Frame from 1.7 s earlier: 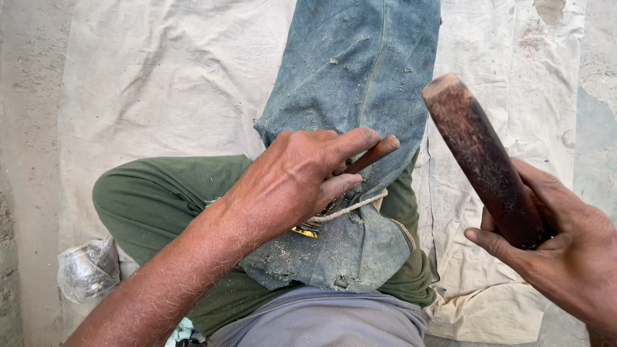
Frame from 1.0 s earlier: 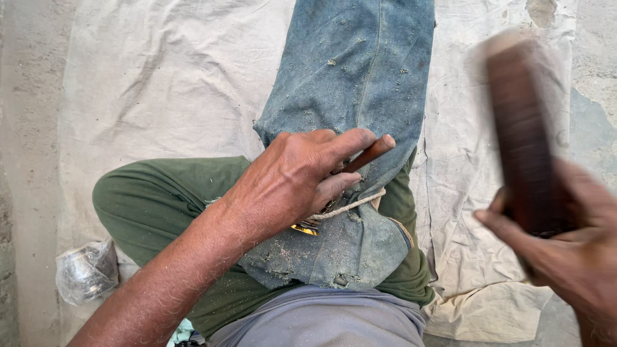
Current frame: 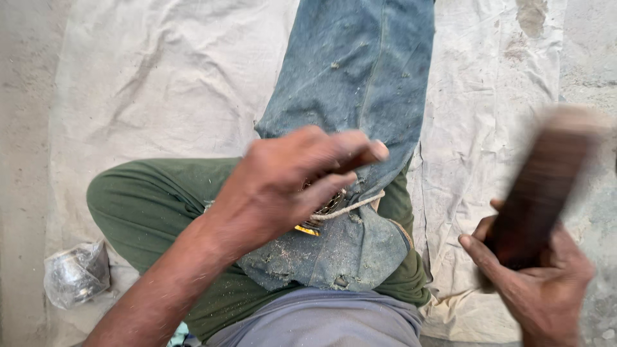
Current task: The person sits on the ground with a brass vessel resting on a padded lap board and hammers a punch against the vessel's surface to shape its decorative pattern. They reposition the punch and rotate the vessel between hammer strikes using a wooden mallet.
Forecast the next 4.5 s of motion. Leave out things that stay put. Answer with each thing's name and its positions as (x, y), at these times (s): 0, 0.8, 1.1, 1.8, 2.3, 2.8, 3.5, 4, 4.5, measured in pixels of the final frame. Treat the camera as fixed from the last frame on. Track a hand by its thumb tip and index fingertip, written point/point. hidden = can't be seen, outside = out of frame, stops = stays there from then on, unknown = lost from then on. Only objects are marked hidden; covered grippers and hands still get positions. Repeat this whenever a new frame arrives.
dark wooden mallet stick: (538, 202) (562, 169) (537, 64) (488, 14) (518, 11) (470, 76) (599, 56) (604, 113) (397, 181)
wood-handled engraving punch: (355, 162) (303, 143) (308, 135) (313, 135) (313, 135) (314, 139) (313, 140) (312, 145) (288, 171)
patterned black and brass vessel: (323, 196) (323, 196) (323, 196) (323, 196) (323, 196) (323, 196) (323, 196) (323, 196) (308, 189)
left hand: (357, 181)/(371, 142) (312, 171)/(308, 121) (318, 163)/(314, 115) (325, 162)/(308, 115) (323, 161)/(310, 112) (323, 161)/(307, 116) (322, 164)/(307, 112) (320, 169)/(310, 115) (290, 192)/(288, 149)
right hand: (474, 237)/(503, 205) (470, 219)/(498, 180) (495, 155)/(501, 118) (506, 89)/(492, 51) (486, 76)/(478, 50) (514, 113)/(495, 85) (542, 98)/(554, 73) (548, 115)/(562, 104) (366, 238)/(366, 202)

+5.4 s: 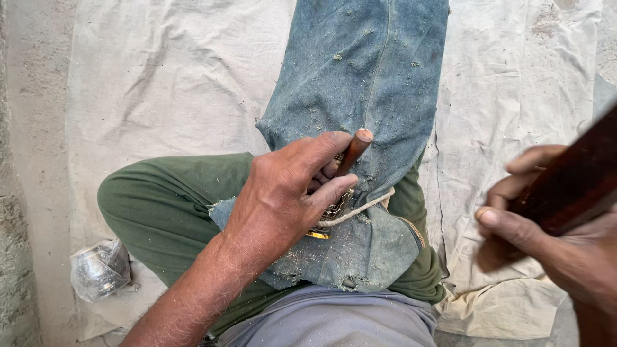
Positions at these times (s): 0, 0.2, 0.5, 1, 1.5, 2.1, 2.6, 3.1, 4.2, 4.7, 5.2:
dark wooden mallet stick: (574, 183) (571, 129) (573, 184) (508, 78) (497, 66) (465, 82) (561, 75) (457, 124) outside (519, 155) (610, 105)
wood-handled engraving punch: (349, 159) (351, 166) (332, 163) (331, 156) (334, 156) (333, 154) (334, 159) (334, 162) (336, 159) (350, 164) (355, 163)
left hand: (354, 185)/(351, 140) (355, 186)/(356, 148) (341, 182)/(335, 138) (343, 179)/(329, 135) (342, 175)/(329, 134) (341, 174)/(326, 134) (342, 178)/(325, 135) (342, 180)/(326, 137) (346, 180)/(338, 138) (354, 185)/(356, 139) (354, 189)/(361, 139)
right hand: (489, 207)/(512, 170) (499, 216)/(525, 208) (533, 181)/(562, 153) (523, 150)/(538, 114) (518, 105)/(521, 82) (502, 142)/(492, 116) (512, 150)/(517, 106) (519, 158)/(512, 125) (572, 170)/(596, 159) (526, 194)/(535, 167) (551, 208)/(569, 173)

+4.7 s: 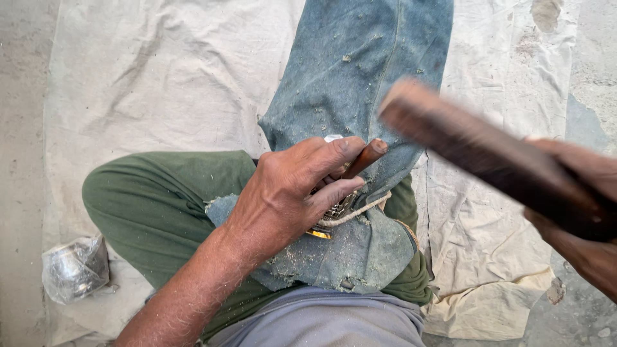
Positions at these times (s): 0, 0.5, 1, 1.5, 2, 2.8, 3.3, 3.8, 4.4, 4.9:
dark wooden mallet stick: (506, 166) (583, 124) (593, 109) (605, 92) (505, 162) (530, 114) (498, 137) (476, 150) (509, 156) (492, 150)
wood-handled engraving punch: (357, 166) (361, 165) (335, 152) (348, 160) (351, 162) (347, 176) (347, 178) (351, 179) stops
left hand: (358, 186)/(364, 141) (358, 190)/(368, 142) (347, 178)/(336, 138) (353, 183)/(348, 135) (354, 184)/(352, 132) (352, 196)/(349, 157) (351, 196)/(352, 158) (352, 199)/(358, 158) stops
right hand: (512, 202)/(520, 177) (530, 216)/(546, 184) (537, 188)/(560, 184) (538, 164)/(564, 173) (518, 180)/(533, 143) (503, 198)/(523, 172) (522, 187)/(526, 154) (529, 189)/(524, 162) (521, 180)/(520, 159) (519, 184)/(529, 150)

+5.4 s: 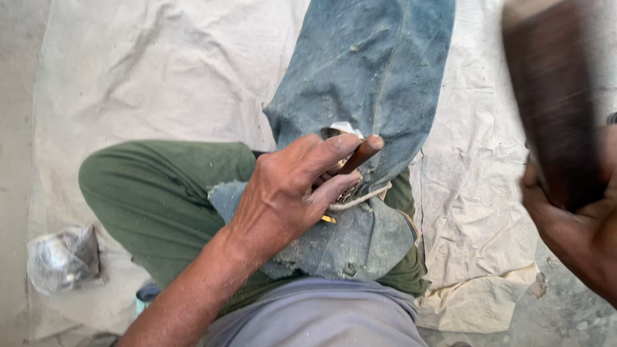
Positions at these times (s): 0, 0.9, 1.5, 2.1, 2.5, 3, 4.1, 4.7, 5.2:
dark wooden mallet stick: (556, 111) (497, 154) (597, 186) (480, 194) (538, 167) (382, 164) (561, 106) (555, 131) (430, 201)
wood-handled engraving punch: (354, 161) (346, 174) (353, 180) (362, 178) (321, 159) (294, 145) (360, 153) (366, 154) (314, 196)
patterned black and brass vessel: (342, 188) (342, 188) (342, 188) (342, 188) (342, 188) (330, 175) (338, 176) stops
left hand: (354, 181)/(360, 136) (347, 191)/(346, 155) (355, 199)/(360, 161) (360, 195)/(369, 159) (337, 180)/(333, 145) (303, 164)/(301, 126) (359, 176)/(369, 132) (361, 178)/(371, 139) (329, 208)/(316, 182)
right hand: (541, 190)/(538, 164) (531, 197)/(535, 172) (523, 200)/(541, 180) (521, 218)/(539, 186) (450, 228)/(461, 200) (373, 229)/(371, 183) (507, 176)/(505, 148) (477, 162)/(486, 121) (357, 280)/(378, 236)

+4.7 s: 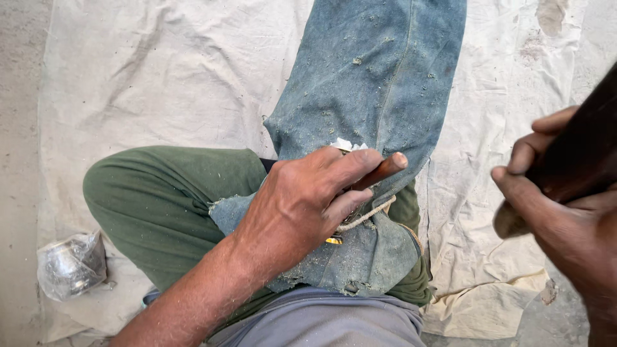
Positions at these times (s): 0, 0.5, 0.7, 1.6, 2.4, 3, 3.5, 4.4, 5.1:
dark wooden mallet stick: (578, 154) (438, 223) (420, 237) (440, 247) (545, 227) hidden hidden (579, 159) (559, 154)
wood-handled engraving punch: (371, 177) (316, 219) (309, 224) (311, 250) (349, 174) (361, 178) (366, 185) (363, 183) (368, 174)
left hand: (366, 201)/(376, 162) (332, 234)/(319, 201) (325, 238)/(316, 210) (333, 286)/(322, 246) (354, 197)/(356, 151) (359, 202)/(368, 156) (362, 204)/(372, 165) (359, 203)/(372, 164) (365, 198)/(374, 150)
right hand: (490, 182)/(501, 139) (361, 303)/(383, 256) (334, 314)/(364, 265) (364, 283)/(379, 259) (462, 272)/(489, 227) unknown

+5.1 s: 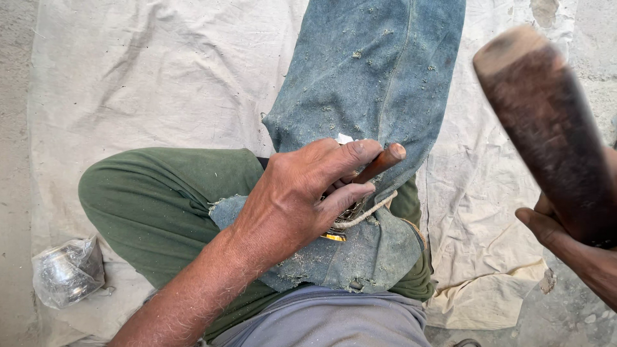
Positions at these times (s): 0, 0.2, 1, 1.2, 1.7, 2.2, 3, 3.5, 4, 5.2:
dark wooden mallet stick: (557, 145) (595, 135) (586, 137) (512, 185) (597, 144) (559, 155) (518, 177) (526, 149) (616, 172) (529, 157)
left hand: (368, 194)/(377, 144) (369, 198)/(381, 153) (371, 194)/(388, 146) (370, 193)/(384, 147) (370, 194)/(383, 147) (371, 193)/(386, 144) (373, 192)/(390, 145) (373, 187)/(383, 142) (370, 190)/(385, 148) (370, 188)/(389, 142)
right hand: (509, 218)/(520, 191) (516, 211)/(530, 184) (517, 219)/(536, 222) (526, 223)/(540, 212) (527, 219)/(546, 212) (517, 216)/(523, 185) (515, 209)/(533, 187) (533, 212)/(535, 171) (536, 209)/(534, 168) (521, 206)/(538, 190)

